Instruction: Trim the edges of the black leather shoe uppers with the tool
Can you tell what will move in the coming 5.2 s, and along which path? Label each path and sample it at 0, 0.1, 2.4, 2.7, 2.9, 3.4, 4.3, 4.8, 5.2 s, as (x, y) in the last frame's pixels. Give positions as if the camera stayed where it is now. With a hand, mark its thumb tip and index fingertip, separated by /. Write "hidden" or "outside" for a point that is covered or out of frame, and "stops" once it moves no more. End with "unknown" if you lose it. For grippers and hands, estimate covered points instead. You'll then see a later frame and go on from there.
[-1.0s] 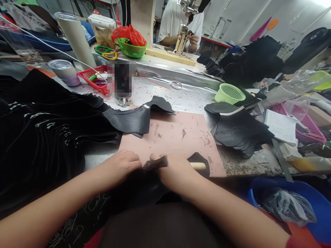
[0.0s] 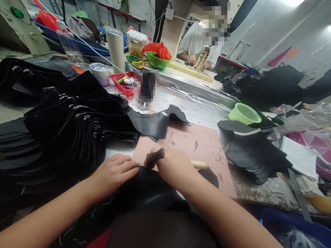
hammer with wooden handle: (173, 161) (167, 162) (243, 172) (260, 187) (274, 200) (262, 190) (262, 190) (256, 190) (258, 178)
black leather shoe upper: (158, 192) (157, 191) (154, 115) stops
black leather shoe upper: (252, 147) (252, 147) (260, 128) (213, 157) (199, 158) (194, 156) (193, 173) (187, 178) (192, 185)
left hand: (130, 169)/(139, 172) (127, 170)/(136, 173) (266, 111)/(260, 112) (212, 147)/(213, 149) (196, 152)/(199, 155) (205, 163)/(203, 164) (199, 177)/(201, 175) (214, 169)/(215, 166) (216, 168)/(218, 170)
right hand: (159, 162)/(153, 162) (157, 161)/(151, 160) (230, 167)/(229, 162) unknown

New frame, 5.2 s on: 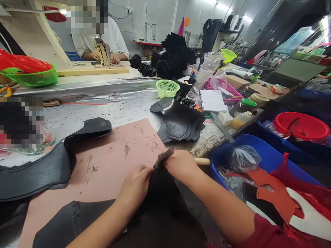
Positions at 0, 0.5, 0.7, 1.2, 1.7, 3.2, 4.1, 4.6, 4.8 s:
hammer with wooden handle: (178, 160) (177, 153) (178, 157) (173, 168) (166, 178) (139, 192) (110, 206) (98, 206) (97, 202)
black leather shoe upper: (137, 210) (140, 209) (140, 210) (135, 211) (131, 215) (112, 233) outside outside outside
left hand: (149, 173)/(154, 172) (148, 174)/(154, 172) (147, 175)/(151, 175) (141, 182)/(146, 184) (130, 191)/(137, 195) (96, 214)/(112, 216) (69, 228)/(84, 230) (58, 231)/(71, 233) (55, 234)/(66, 236)
right hand: (167, 159)/(167, 162) (164, 157)/(164, 160) (166, 159)/(165, 162) (161, 168)/(159, 171) (153, 177)/(151, 180) (125, 199)/(123, 202) (103, 212)/(101, 212) (91, 213)/(90, 215) (89, 214)/(89, 217)

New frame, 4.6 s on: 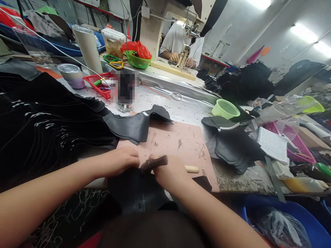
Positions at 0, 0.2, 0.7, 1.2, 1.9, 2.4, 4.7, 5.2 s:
hammer with wooden handle: (171, 165) (171, 162) (163, 158) (157, 155) (161, 164) (156, 160) (215, 164) (229, 172)
black leather shoe upper: (145, 192) (145, 192) (148, 193) (146, 193) (146, 196) (148, 194) (163, 120) (163, 120)
black leather shoe upper: (232, 141) (232, 141) (232, 141) (232, 141) (232, 141) (232, 141) (223, 133) (236, 95)
left hand: (135, 163)/(139, 170) (134, 164)/(137, 171) (121, 171)/(130, 175) (120, 174)/(130, 173) (116, 176)/(129, 177) (117, 176)/(128, 176) (229, 115)/(220, 117) (241, 87)/(233, 96)
right hand: (159, 167)/(154, 167) (156, 166)/(152, 168) (148, 162)/(145, 163) (143, 156)/(140, 157) (150, 163)/(146, 165) (144, 159)/(141, 160) (210, 158)/(206, 156) unknown

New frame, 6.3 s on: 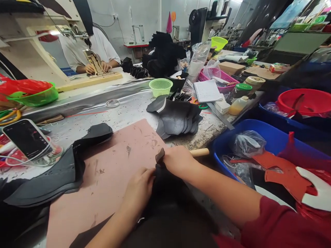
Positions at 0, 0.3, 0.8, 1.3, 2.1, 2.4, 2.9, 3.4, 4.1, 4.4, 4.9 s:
hammer with wooden handle: (177, 154) (174, 153) (177, 144) (173, 146) (167, 157) (165, 159) (157, 169) (153, 174) (149, 176) (145, 180) (134, 188)
black leather shoe upper: (158, 203) (160, 200) (156, 190) (154, 188) (147, 194) (141, 198) (134, 203) (126, 208) (119, 219) (115, 227) (104, 241)
left hand: (152, 175)/(156, 172) (151, 176)/(157, 174) (150, 164)/(153, 164) (147, 168)/(151, 167) (139, 178)/(145, 179) (133, 184)/(142, 184) (127, 193)/(135, 193) (121, 199)/(130, 199) (112, 207)/(123, 207) (107, 212)/(116, 213) (92, 225)/(107, 222)
right hand: (164, 156)/(164, 159) (162, 155)/(162, 160) (165, 147)/(164, 149) (162, 149)/(162, 153) (154, 160)/(154, 163) (151, 167)/(151, 169) (144, 176)/(143, 178) (139, 180)/(138, 181) (133, 187)/(132, 190) (129, 194)/(128, 196) (119, 202)/(119, 205)

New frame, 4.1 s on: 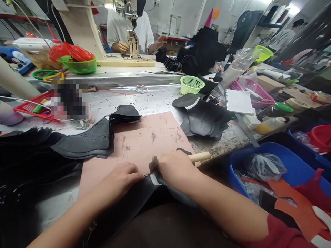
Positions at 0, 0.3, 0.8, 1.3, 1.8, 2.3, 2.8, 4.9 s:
hammer with wooden handle: (175, 161) (171, 163) (161, 166) (150, 170) (137, 173) (125, 172) (192, 142) (207, 150)
black leather shoe upper: (147, 187) (145, 192) (140, 199) (136, 202) (133, 206) (133, 206) (150, 186) (92, 129)
bunch of black leather shoe uppers: (203, 116) (203, 116) (203, 116) (203, 116) (203, 116) (203, 116) (203, 116) (153, 138)
left hand: (137, 177)/(144, 180) (131, 179)/(137, 184) (117, 185)/(129, 188) (105, 190)/(115, 195) (87, 214)/(107, 203) (98, 211)/(104, 211) (138, 179)/(144, 181) (146, 143)/(140, 135)
right hand: (160, 166)/(156, 168) (155, 170)/(152, 172) (145, 175)/(143, 177) (133, 181)/(131, 181) (121, 182)/(119, 184) (109, 181)/(107, 182) (186, 143)/(183, 144) (201, 148)/(196, 138)

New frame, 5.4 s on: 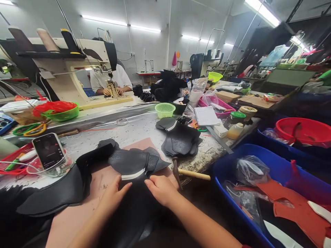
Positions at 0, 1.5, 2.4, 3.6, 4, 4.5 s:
bunch of black leather shoe uppers: (136, 178) (127, 181) (127, 182) (125, 185) (125, 184) (127, 182)
left hand: (131, 182)/(129, 178) (127, 185)/(125, 188) (126, 186)/(124, 188) unknown
right hand: (146, 180)/(155, 190) (141, 171)/(144, 180) (146, 175)/(148, 180) (140, 175)/(144, 178) (142, 172)/(145, 178) (186, 207)/(178, 207)

